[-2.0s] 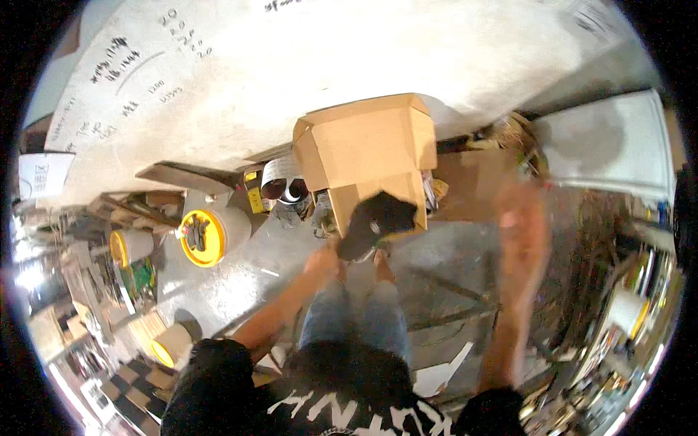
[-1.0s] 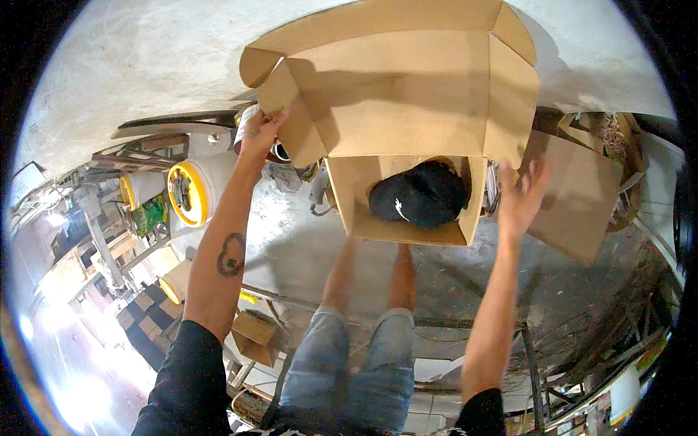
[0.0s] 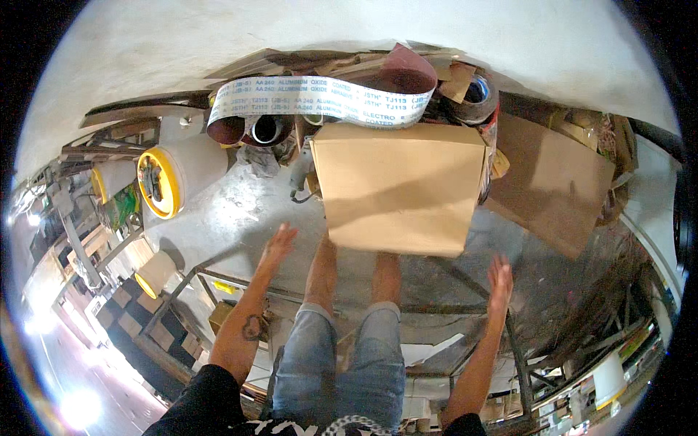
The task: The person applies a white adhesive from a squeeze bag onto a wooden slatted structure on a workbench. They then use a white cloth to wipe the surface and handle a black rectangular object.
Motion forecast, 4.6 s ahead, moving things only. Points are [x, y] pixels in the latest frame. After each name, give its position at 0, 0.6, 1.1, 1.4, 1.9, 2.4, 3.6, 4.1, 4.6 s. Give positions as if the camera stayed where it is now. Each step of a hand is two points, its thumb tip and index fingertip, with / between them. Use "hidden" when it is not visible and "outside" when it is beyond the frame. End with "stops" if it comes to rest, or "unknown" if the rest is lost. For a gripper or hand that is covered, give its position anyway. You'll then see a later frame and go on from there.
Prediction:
left hand: [283, 229]/[286, 224] [272, 331]/[270, 315] [232, 387]/[247, 374] [263, 411]/[276, 401] outside/[339, 435] [403, 408]/[397, 399] outside outside outside
right hand: [496, 264]/[498, 255] [392, 332]/[405, 323] outside/[301, 434] [286, 428]/[292, 420] [300, 415]/[305, 410] [339, 419]/[335, 415] outside/[296, 430] [259, 432]/[261, 428] [260, 422]/[250, 418]

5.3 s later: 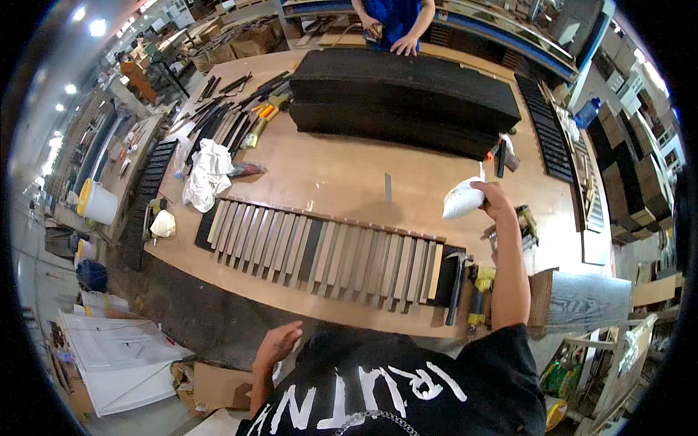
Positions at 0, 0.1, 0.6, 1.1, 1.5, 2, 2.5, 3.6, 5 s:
white glue squeeze bag: [465, 198] [476, 186] [417, 236] [338, 238] [270, 238] [178, 256] [134, 293] [249, 288] [151, 285]
left hand: [298, 335]/[297, 326] [296, 335]/[294, 327] [317, 310]/[315, 309] [282, 312]/[281, 311] [214, 281]/[218, 279] [131, 256]/[133, 247] [122, 296]/[122, 280] [183, 295]/[182, 284] [186, 191]/[183, 194]
right hand: [473, 180]/[471, 184] [495, 170]/[488, 175] [434, 219]/[417, 207] [356, 210]/[329, 197] [257, 217]/[275, 193] [175, 279]/[217, 238] [146, 327]/[152, 259] [257, 298]/[262, 269] [145, 316]/[182, 289]

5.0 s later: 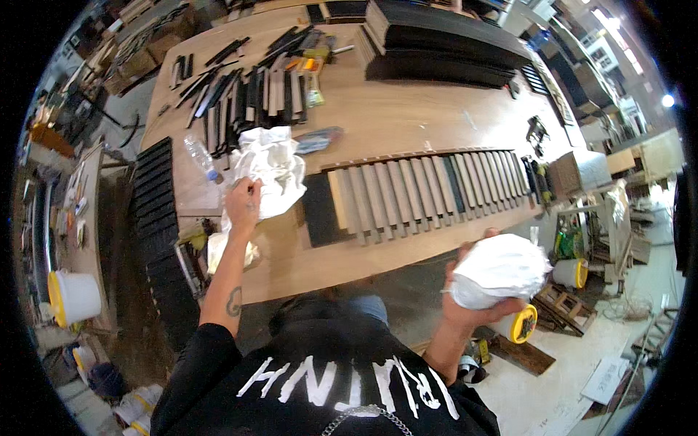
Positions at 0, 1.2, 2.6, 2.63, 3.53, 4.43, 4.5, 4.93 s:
white glue squeeze bag: [498, 271] [376, 178] [377, 190] [379, 192] [395, 229] [398, 178] [393, 176] [390, 174]
left hand: [258, 183]/[252, 190] [295, 165]/[290, 145] stops
right hand: [524, 303]/[517, 241] [368, 174]/[387, 169] [373, 190]/[391, 178] [374, 192]/[393, 181] [388, 229]/[407, 218] [393, 177]/[413, 167] [388, 174]/[409, 161] [383, 173]/[402, 162]

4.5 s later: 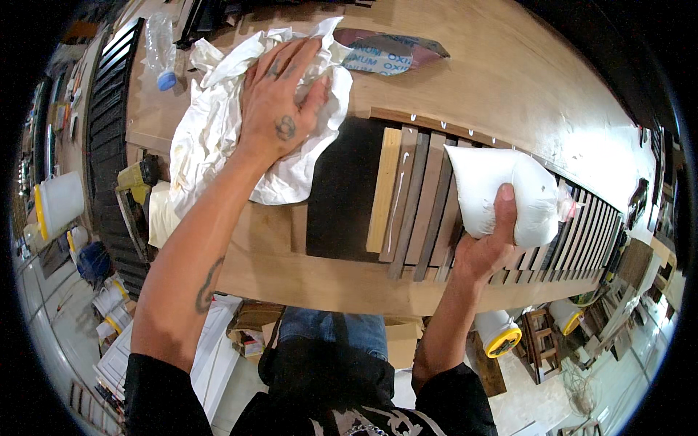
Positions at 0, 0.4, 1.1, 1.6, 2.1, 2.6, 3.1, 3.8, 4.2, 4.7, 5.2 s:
white glue squeeze bag: [504, 195] [500, 187] [490, 223] [483, 257] [471, 287] [522, 228] [520, 193] [510, 232] [499, 266] [483, 291] [532, 272]
right hand: [502, 191]/[540, 183] [493, 181]/[527, 174] [489, 225]/[518, 209] [477, 256]/[512, 244] [467, 292]/[497, 273] [521, 228]/[546, 219] [519, 185]/[544, 178] [509, 231]/[538, 221] [495, 268]/[525, 256] [482, 293]/[508, 277] [538, 282]/[550, 260]

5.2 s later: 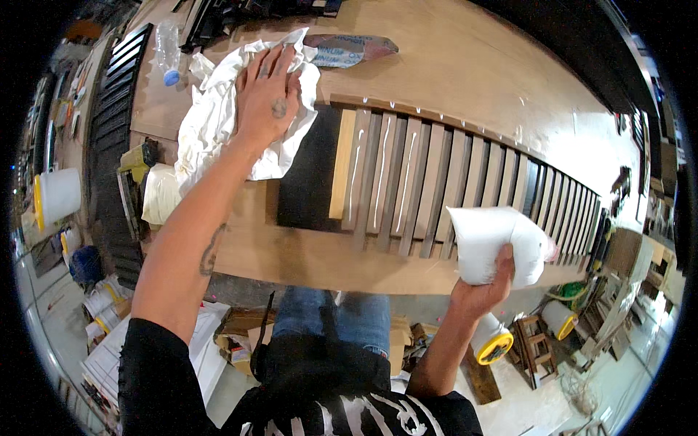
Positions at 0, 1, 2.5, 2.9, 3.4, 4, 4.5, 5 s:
white glue squeeze bag: [497, 244] [493, 162] [479, 251] [494, 250] [511, 169] [510, 183] [505, 220] [494, 253]
left hand: [292, 81]/[290, 52] [281, 79]/[285, 49] [284, 74]/[283, 48] [281, 75]/[283, 46] [272, 78]/[279, 50] stops
right hand: [503, 251]/[517, 233] [491, 159]/[517, 145] [477, 255]/[502, 235] [495, 253]/[515, 233] [512, 165]/[532, 158] [511, 178]/[533, 169] [506, 217]/[528, 205] [493, 256]/[517, 241]

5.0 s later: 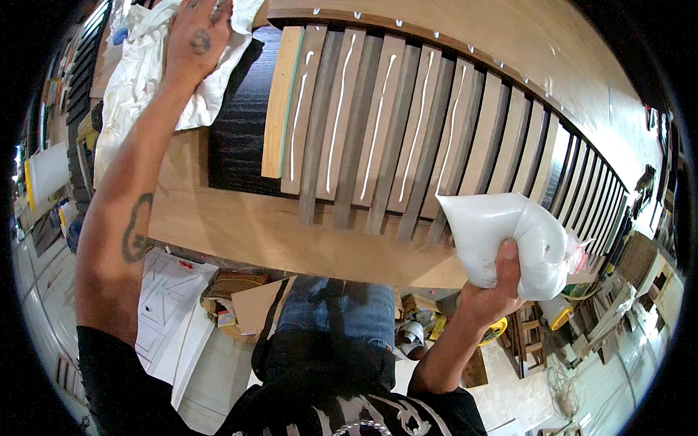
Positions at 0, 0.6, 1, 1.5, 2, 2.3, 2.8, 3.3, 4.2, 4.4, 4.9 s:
white glue squeeze bag: [505, 241] [546, 212] [555, 142] [549, 163] [536, 206] [524, 233] [512, 258] [567, 155] [556, 199] [545, 221] [523, 259]
right hand: [503, 246]/[537, 229] [554, 215]/[569, 200] [560, 133]/[580, 137] [551, 157]/[573, 152] [540, 205]/[567, 197] [526, 234]/[555, 221] [517, 262]/[538, 246] [573, 148]/[586, 146] [560, 202]/[581, 193] [545, 218]/[568, 214] [524, 263]/[548, 250]

